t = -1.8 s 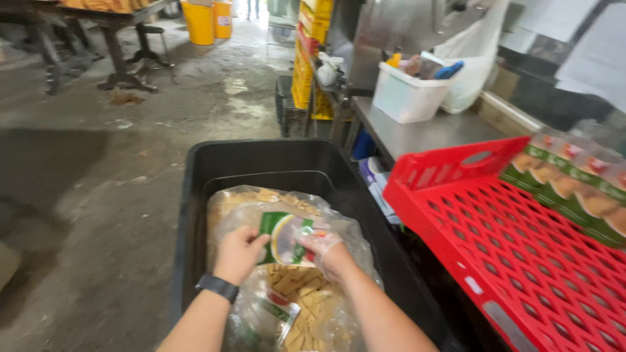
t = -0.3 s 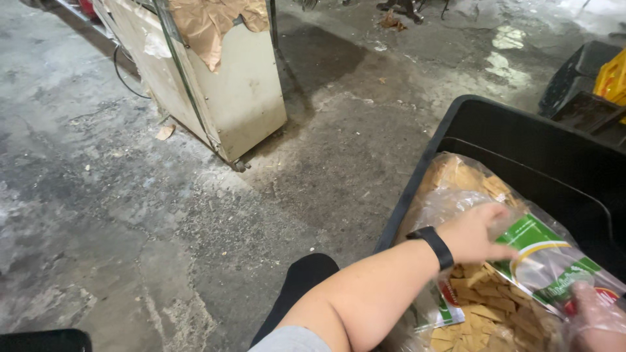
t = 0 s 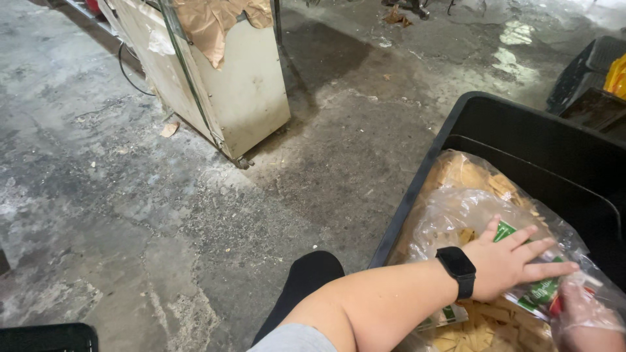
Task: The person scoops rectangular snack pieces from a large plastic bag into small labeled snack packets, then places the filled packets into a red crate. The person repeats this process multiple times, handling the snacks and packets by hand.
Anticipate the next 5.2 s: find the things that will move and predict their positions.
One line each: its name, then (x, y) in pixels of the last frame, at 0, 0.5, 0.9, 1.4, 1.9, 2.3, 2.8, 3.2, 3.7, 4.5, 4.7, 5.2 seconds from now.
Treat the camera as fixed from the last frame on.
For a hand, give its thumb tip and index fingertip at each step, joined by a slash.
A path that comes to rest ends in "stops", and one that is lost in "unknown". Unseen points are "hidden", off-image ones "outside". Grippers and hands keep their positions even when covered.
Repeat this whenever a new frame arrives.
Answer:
green and clear snack packet: (538, 274) (535, 274) (520, 251) (506, 226) (514, 220) (514, 224) (512, 226) (508, 224) (506, 223) (511, 225) (510, 225) (501, 228)
left hand: (517, 283)/(584, 263) (511, 272)/(573, 253) (496, 263)/(543, 213) (504, 246)/(503, 187) (508, 262)/(511, 176) (505, 261)/(510, 180) (502, 262)/(508, 179) (501, 260)/(503, 178) (500, 258)/(503, 175) (503, 262)/(510, 178) (503, 262)/(511, 179) (489, 261)/(501, 184)
right hand: (574, 275)/(562, 266) (571, 274)/(556, 265) (560, 269)/(545, 262) outside (506, 318)/(511, 288) (502, 311)/(511, 277) (503, 311)/(510, 284) (487, 322)/(491, 303) (476, 330)/(481, 309) (475, 312)/(471, 285) (463, 304)/(463, 278) (492, 301)/(491, 281)

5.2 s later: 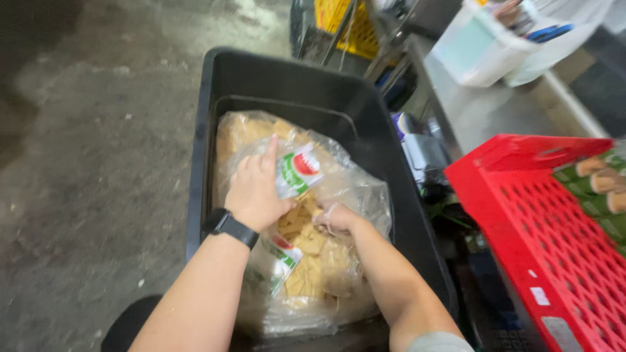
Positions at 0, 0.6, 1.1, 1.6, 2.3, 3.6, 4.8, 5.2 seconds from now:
green and clear snack packet: (289, 174) (308, 202) (314, 199) (310, 196) (314, 200) (283, 149) stops
handful of rectangular yellow snack pieces: (321, 219) (339, 202) (317, 198) (309, 199) (316, 209) (289, 159) (292, 160) (294, 162)
left hand: (293, 206)/(271, 135) (284, 215)/(309, 161) (301, 221)/(313, 159) (270, 174)/(275, 161) (296, 179)/(312, 182) (251, 139)/(275, 133) stops
right hand: (315, 223)/(309, 207) (334, 212)/(331, 197) (332, 205)/(334, 198) (329, 207)/(328, 192) (330, 214)/(331, 205) (308, 229)/(289, 214) (337, 225)/(330, 214) (322, 250)/(324, 239)

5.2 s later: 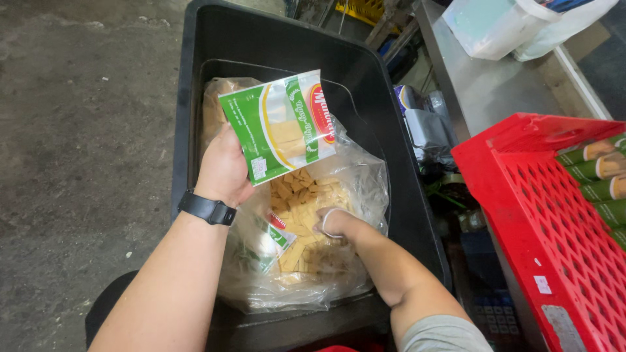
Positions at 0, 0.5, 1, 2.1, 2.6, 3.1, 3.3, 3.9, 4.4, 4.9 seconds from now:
green and clear snack packet: (279, 127) (281, 126) (278, 128) (292, 163) (281, 151) (287, 152) (291, 162) (306, 177) (303, 182) (305, 189)
handful of rectangular yellow snack pieces: (288, 138) (289, 138) (283, 141) (289, 173) (282, 161) (284, 168) (286, 180) hidden hidden hidden
handful of rectangular yellow snack pieces: hidden hidden hidden (352, 165) (362, 154) (364, 162) (352, 170) (318, 166) (305, 172) (307, 178)
left hand: (241, 114)/(264, 109) (247, 118)/(266, 108) (242, 115)/(266, 109) (258, 138)/(286, 138) (254, 135)/(278, 129) (257, 138)/(284, 135) (263, 144)/(290, 141) (280, 155)/(301, 156) (276, 157)/(300, 162) (278, 160)/(302, 166)
right hand: (317, 229)/(320, 217) (306, 234)/(307, 210) (307, 236)/(304, 222) (367, 190)/(380, 170) (367, 182)/(378, 174) (368, 195)/(375, 192) (369, 208)/(374, 203) (360, 183)/(362, 172) (337, 183)/(342, 166) (332, 186)/(332, 170)

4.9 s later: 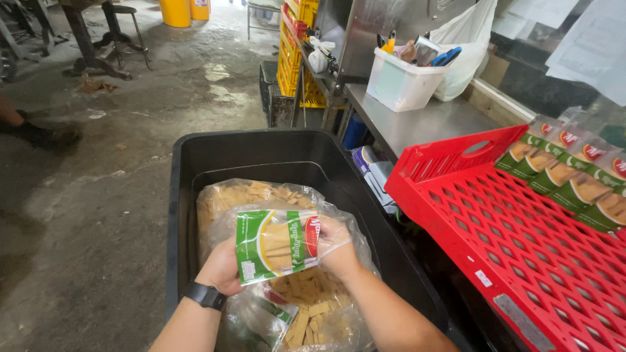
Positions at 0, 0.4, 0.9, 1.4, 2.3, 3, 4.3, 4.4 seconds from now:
left hand: (251, 226)/(274, 227) (268, 246)/(281, 235) (264, 239)/(282, 238) (271, 248)/(283, 239) (278, 257)/(283, 232) (278, 255)/(283, 236) stops
right hand: (301, 237)/(298, 225) (300, 241)/(301, 227) (309, 240)/(304, 225) (312, 232)/(308, 225) (306, 250)/(302, 233) (307, 265)/(301, 247) (309, 256)/(303, 231) (312, 253)/(306, 230)

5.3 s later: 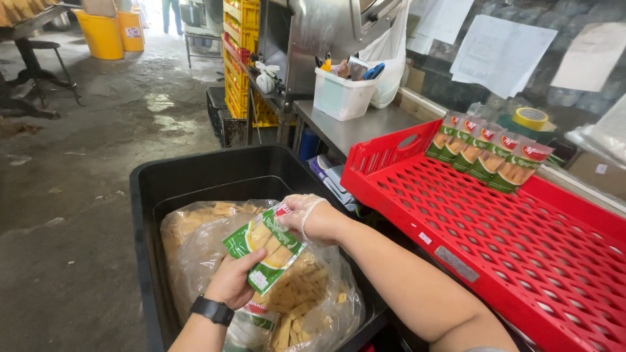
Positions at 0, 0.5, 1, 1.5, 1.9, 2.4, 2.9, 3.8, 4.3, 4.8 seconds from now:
green and clear snack packet: (266, 246) (272, 236) (466, 165) (479, 184) (555, 178) (540, 170) (520, 176) stops
green and clear snack packet: (249, 328) (249, 328) (249, 328) (249, 328) (249, 328) (249, 328) (249, 328) (249, 328) (253, 320) (256, 313)
handful of rectangular yellow snack pieces: (261, 238) (269, 231) (460, 171) (471, 192) (551, 183) (537, 174) hidden hidden hidden hidden
left hand: (262, 251)/(268, 233) (265, 256)/(268, 232) (274, 278)/(260, 243) (249, 253)/(253, 255) (248, 249)/(247, 250) (259, 248)/(252, 243) (259, 257)/(243, 234) (248, 261)/(245, 245) (255, 262)/(249, 244) (262, 276)/(249, 276)
right hand: (278, 222)/(277, 220) (282, 210)/(296, 211) (464, 143)/(463, 139) (496, 176)/(503, 174) (575, 166)/(578, 159) (523, 197)/(535, 185) (518, 164)/(528, 159) (258, 309)/(267, 299) (259, 305)/(259, 308) (257, 284)/(263, 280)

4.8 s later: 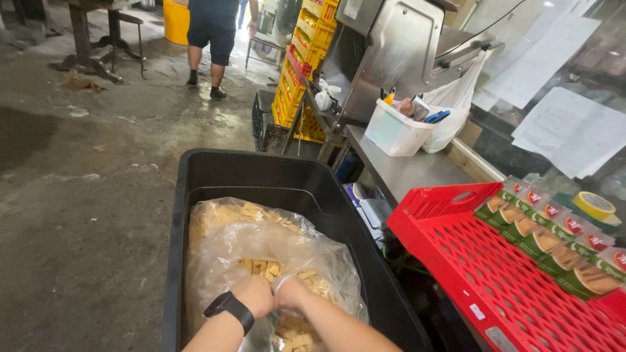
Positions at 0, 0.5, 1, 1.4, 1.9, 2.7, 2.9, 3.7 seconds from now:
green and clear snack packet: (264, 333) (267, 329) (259, 342) (262, 305) (274, 261) (292, 256) (291, 257) (287, 258)
left hand: (280, 301)/(266, 296) (260, 296)/(254, 296) (251, 343)/(242, 329) (268, 288)/(256, 292) (275, 261)/(273, 255) (272, 257)/(261, 259) (271, 258)/(260, 261) (262, 252)/(260, 259)
right hand: (268, 304)/(274, 301) (274, 288)/(272, 297) (290, 285)/(295, 279) (290, 277)/(292, 274) (284, 276)/(279, 270) (315, 243)/(302, 243) (312, 248)/(302, 248) (310, 252)/(300, 252)

